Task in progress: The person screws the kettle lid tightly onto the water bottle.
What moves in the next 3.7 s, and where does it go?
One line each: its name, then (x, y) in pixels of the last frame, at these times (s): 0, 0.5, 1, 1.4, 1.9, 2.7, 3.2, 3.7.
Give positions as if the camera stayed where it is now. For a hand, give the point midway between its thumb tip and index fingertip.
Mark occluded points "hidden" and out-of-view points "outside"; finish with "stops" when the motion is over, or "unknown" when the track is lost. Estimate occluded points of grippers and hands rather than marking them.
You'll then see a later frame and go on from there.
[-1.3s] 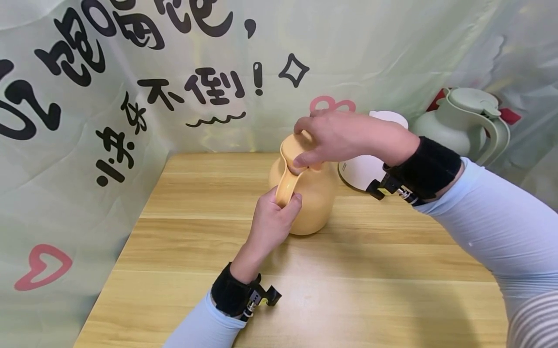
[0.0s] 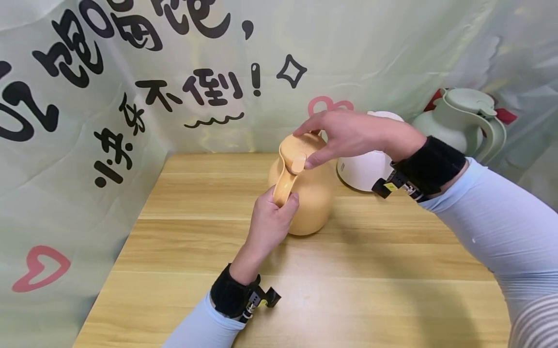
orange thermos kettle: (303, 193) (303, 193) (302, 193) (302, 193) (302, 193) (305, 189) (305, 183) (307, 181)
orange kettle lid: (301, 150) (300, 150) (300, 150) (301, 150) (303, 146) (303, 146) (307, 140) (310, 137)
left hand: (299, 202) (301, 202) (302, 203) (306, 200) (300, 206) (307, 204) (288, 197) (280, 190)
right hand: (306, 150) (302, 152) (303, 152) (305, 152) (322, 148) (338, 185) (310, 211) (308, 214)

